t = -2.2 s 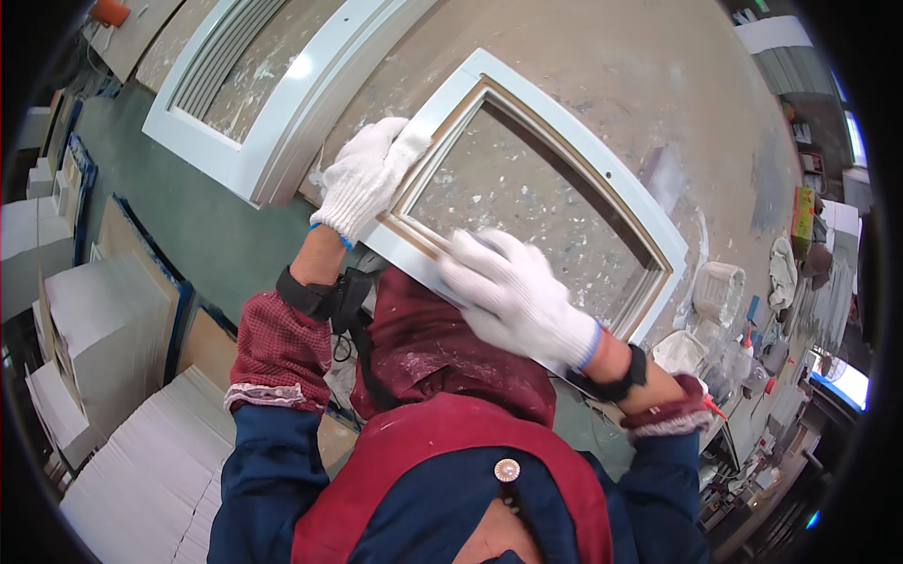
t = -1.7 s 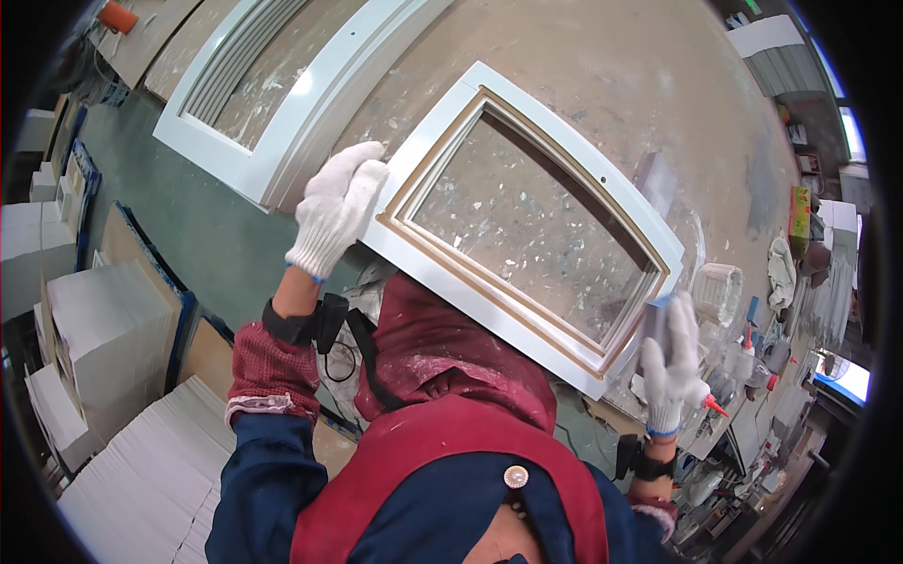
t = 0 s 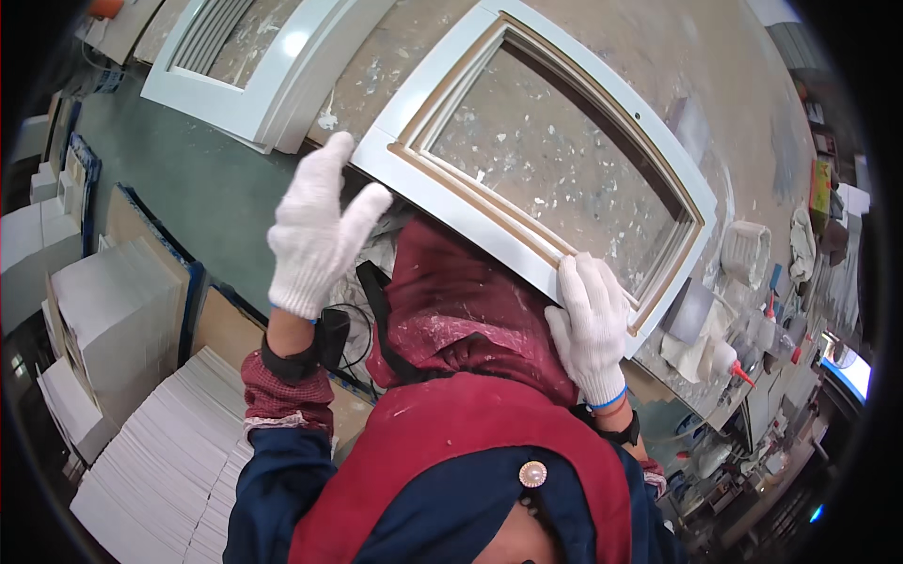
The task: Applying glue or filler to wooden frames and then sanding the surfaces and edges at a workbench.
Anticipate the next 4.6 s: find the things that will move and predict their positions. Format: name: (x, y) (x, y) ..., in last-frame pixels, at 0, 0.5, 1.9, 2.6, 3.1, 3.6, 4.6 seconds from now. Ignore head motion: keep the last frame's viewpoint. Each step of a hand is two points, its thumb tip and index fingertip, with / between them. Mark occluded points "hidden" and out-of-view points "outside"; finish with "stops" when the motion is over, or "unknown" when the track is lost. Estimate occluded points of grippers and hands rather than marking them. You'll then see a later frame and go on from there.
white wooden frame: (543, 176) (549, 169) (532, 185) (434, 46) outside outside (244, 76)
gray sanding sponge: (687, 310) (687, 310) (687, 310) (687, 310) (687, 310) (687, 310) (500, 173)
left hand: (377, 190)/(340, 137) (397, 205)/(357, 141) (433, 279)/(450, 260) (299, 194)/(332, 153) (187, 100)/(212, 84) (196, 93)/(178, 129) (456, 105)/(432, 63)
right hand: (556, 317)/(569, 262) (583, 300)/(589, 260) (568, 328)/(544, 330) (564, 319)/(544, 313) (562, 312)/(542, 306) (625, 329)/(614, 314) (503, 226)/(487, 174)

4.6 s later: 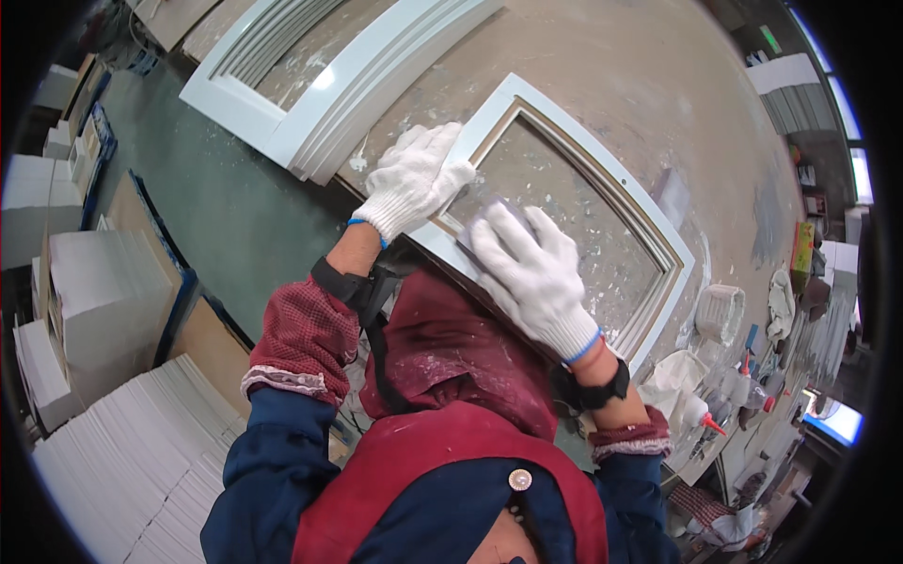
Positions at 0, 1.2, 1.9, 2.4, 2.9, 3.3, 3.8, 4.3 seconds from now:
white wooden frame: (553, 233) (548, 226) (546, 218) (542, 221) (546, 219) (544, 221) (565, 237) (581, 249)
gray sanding sponge: (499, 233) (483, 203) (478, 203) (495, 227) (478, 206) (476, 203) (512, 233) (656, 387)
left hand: (468, 168)/(452, 126) (477, 163)/(464, 129) (468, 162)/(459, 129) (471, 162)/(461, 130) (468, 161)/(461, 132) (467, 160)/(461, 132) (449, 157)/(446, 132) (526, 276)/(551, 237)
right hand: (497, 279)/(489, 232) (484, 258)/(463, 218) (476, 256)/(459, 220) (491, 266)/(474, 229) (485, 258)/(472, 223) (479, 253)/(464, 211) (501, 276)/(494, 247) (639, 406)/(662, 381)

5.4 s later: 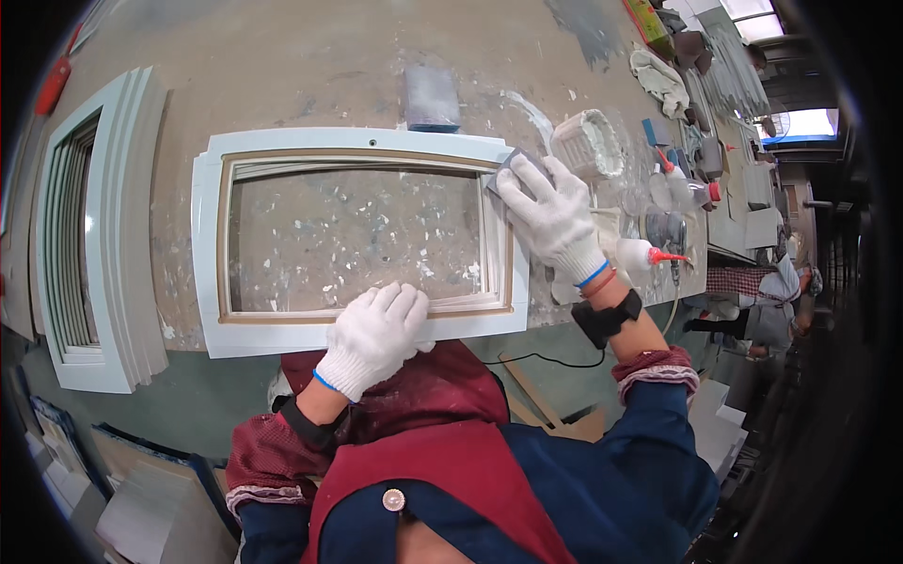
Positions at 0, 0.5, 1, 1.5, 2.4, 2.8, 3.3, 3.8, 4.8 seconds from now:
white wooden frame: (364, 243) (362, 241) (359, 236) (363, 243) (347, 236) (347, 240) (342, 244) (431, 20) (321, 263)
gray sanding sponge: (514, 178) (394, 147) (317, 147) (541, 213) (536, 263) stops
left hand: (421, 340)/(419, 299) (406, 350)/(423, 300) (420, 342)/(425, 301) (423, 343)/(423, 298) (346, 364)/(335, 312) (364, 391)/(356, 362) (385, 404)/(374, 393) (348, 403)/(351, 362) (320, 386)/(330, 360)
right hand: (512, 202)/(500, 176) (437, 191)/(400, 177) (347, 188)/(310, 184) (541, 236)/(544, 189) (468, 361)/(455, 323) (467, 334)/(453, 310) (500, 316)/(476, 291) (546, 275)/(547, 244) (463, 338)/(452, 345)

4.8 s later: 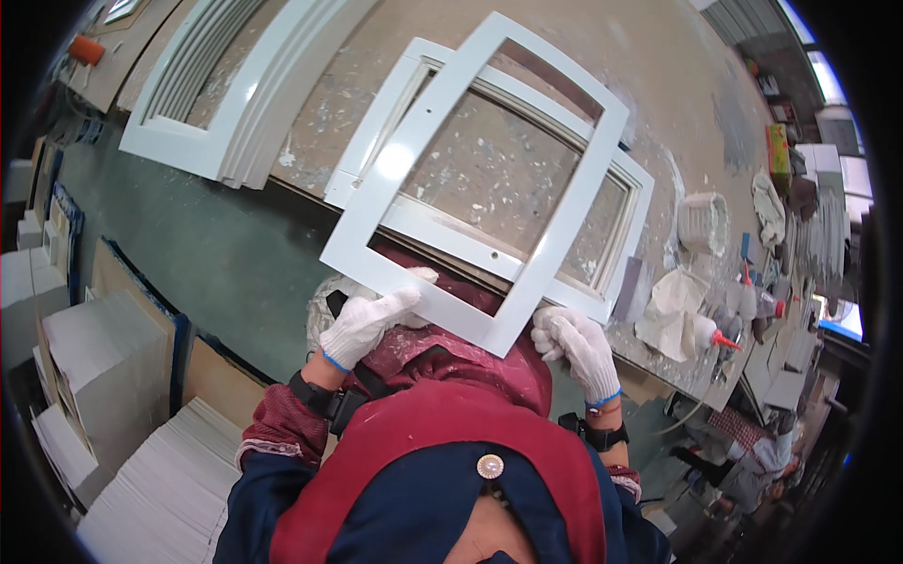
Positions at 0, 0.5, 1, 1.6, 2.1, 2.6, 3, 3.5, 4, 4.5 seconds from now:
white wooden frame: (487, 183) (493, 176) (490, 164) (414, 100) (239, 40) (238, 26) stops
gray sanding sponge: (626, 289) (626, 289) (626, 289) (626, 289) (626, 289) (626, 289) (626, 289) (636, 284) (648, 272) (648, 272)
left hand: (411, 291)/(424, 276) (413, 298)/(425, 283) (404, 272)/(418, 263) (324, 223)/(347, 200) (148, 137)/(168, 121) (227, 126)/(189, 91) (252, 103)/(214, 79) (235, 106)/(202, 81) (240, 104)/(205, 79) (245, 107)/(206, 78)
right hand: (554, 320)/(537, 324) (519, 321)/(512, 335) (502, 311)/(502, 331) (508, 311)/(491, 312) (503, 308)/(490, 309) (529, 322)/(515, 316) (563, 339)/(551, 328) (633, 327)/(643, 314) (617, 310)/(639, 290) (598, 309)/(620, 287)

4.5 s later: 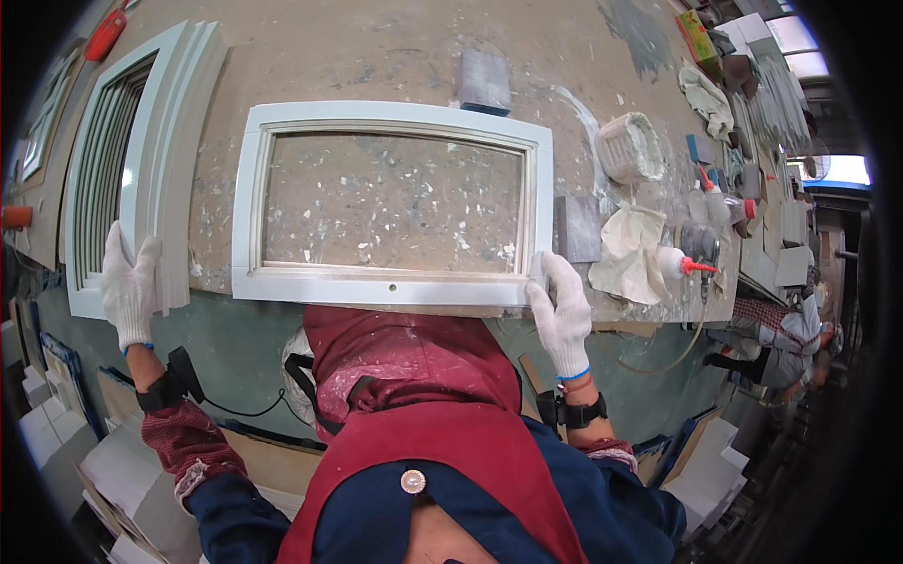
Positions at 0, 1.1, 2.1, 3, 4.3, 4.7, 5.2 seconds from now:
white wooden frame: (394, 202) (396, 210) (391, 237) (389, 243) (385, 240) (396, 239) (384, 222)
gray sanding sponge: (577, 228) (571, 217) (480, 121) (526, 133) (472, 116) (547, 135) (555, 124)
left hand: (150, 240)/(114, 226) (259, 209)/(226, 171) (267, 192)/(235, 153) (262, 190)/(232, 154) (261, 186)/(234, 151) stops
right hand: (537, 286)/(552, 256) (565, 227)/(583, 189) (497, 165)/(469, 147) (525, 173)/(495, 156) (479, 161)/(456, 144) (541, 170)/(520, 155) (442, 109)/(432, 84)

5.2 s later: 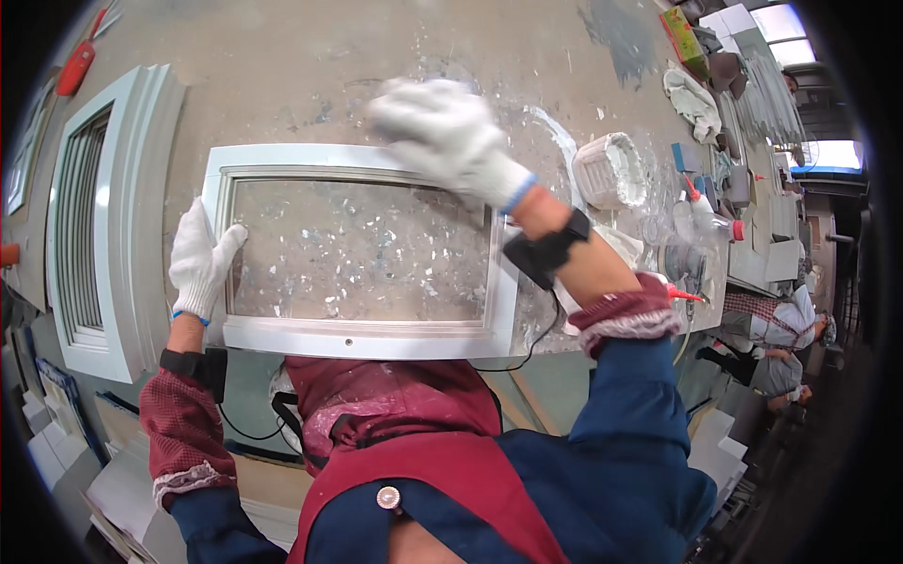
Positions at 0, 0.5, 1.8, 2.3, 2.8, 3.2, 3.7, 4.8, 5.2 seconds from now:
small gray sandpaper piece: hidden hidden hidden (497, 207) (505, 202) (495, 197) (488, 192) (472, 190) (465, 189)
left hand: (235, 230)/(200, 195) (236, 227)/(204, 198) (230, 232)/(198, 207) (230, 234)/(194, 211) stops
right hand: (403, 148)/(390, 121) (548, 218)/(563, 174) (593, 237)/(603, 216) (517, 228)/(513, 205) (517, 217)/(513, 195) (507, 209)/(505, 188) (498, 203)/(495, 186) (482, 198)/(479, 180) (469, 194)/(468, 177)

